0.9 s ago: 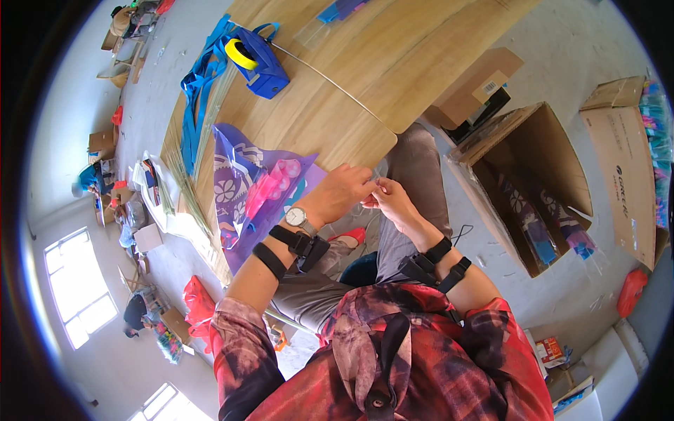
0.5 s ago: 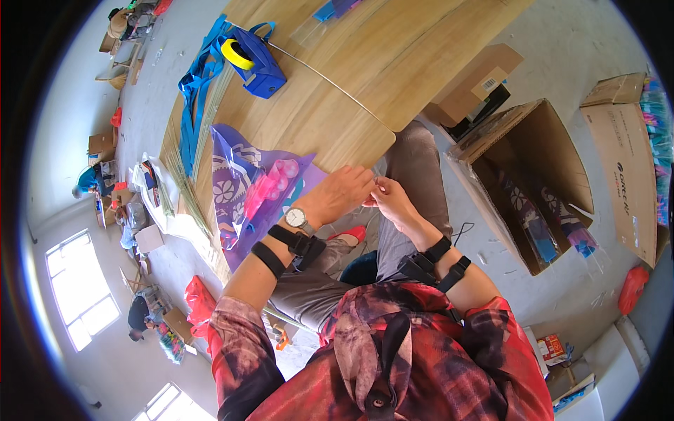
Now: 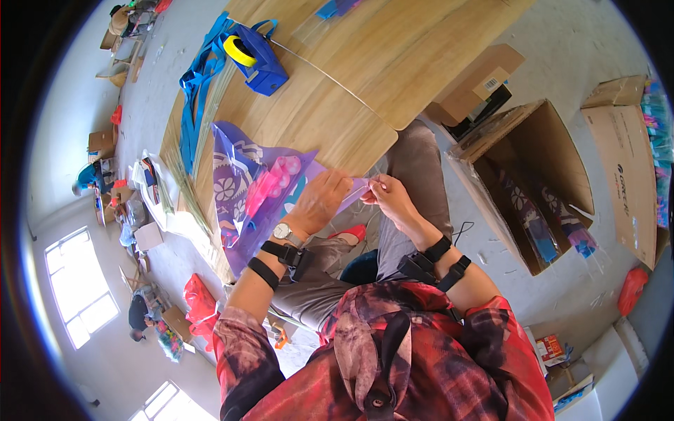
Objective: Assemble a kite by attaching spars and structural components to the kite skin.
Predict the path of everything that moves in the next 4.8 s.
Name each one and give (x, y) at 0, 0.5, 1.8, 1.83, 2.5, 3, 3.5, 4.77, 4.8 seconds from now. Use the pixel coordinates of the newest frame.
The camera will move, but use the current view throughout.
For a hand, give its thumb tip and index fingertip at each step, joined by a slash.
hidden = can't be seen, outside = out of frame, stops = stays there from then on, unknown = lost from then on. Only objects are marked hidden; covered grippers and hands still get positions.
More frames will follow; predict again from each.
purple patterned kite skin: (268, 195) (266, 199) (261, 207) (261, 207) (262, 206) (261, 207) (262, 205) (256, 196) (256, 196)
left hand: (347, 195)/(349, 187) (345, 207)/(342, 201) (348, 219)/(341, 221) (348, 219)/(341, 221) (341, 217)/(334, 217) (349, 215)/(342, 215) (345, 216)/(340, 216) (351, 163)/(338, 159) (351, 162)/(338, 158)
right hand: (370, 179)/(363, 187) (361, 190)/(355, 195) (352, 216)/(349, 222) (352, 215)/(350, 222) (354, 210)/(352, 216) (353, 211)/(353, 217) (354, 211)/(355, 214) (355, 156)/(354, 149) (355, 156)/(355, 149)

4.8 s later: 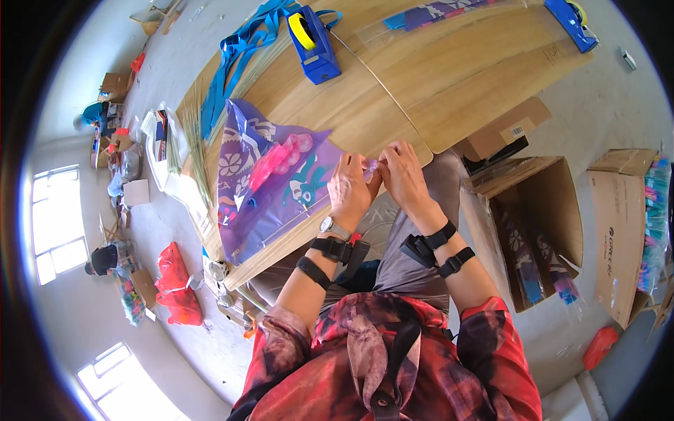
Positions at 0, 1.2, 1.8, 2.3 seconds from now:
left hand: (377, 170)/(365, 164) (361, 173)/(355, 172) (345, 180)/(343, 172) (348, 214)/(338, 187)

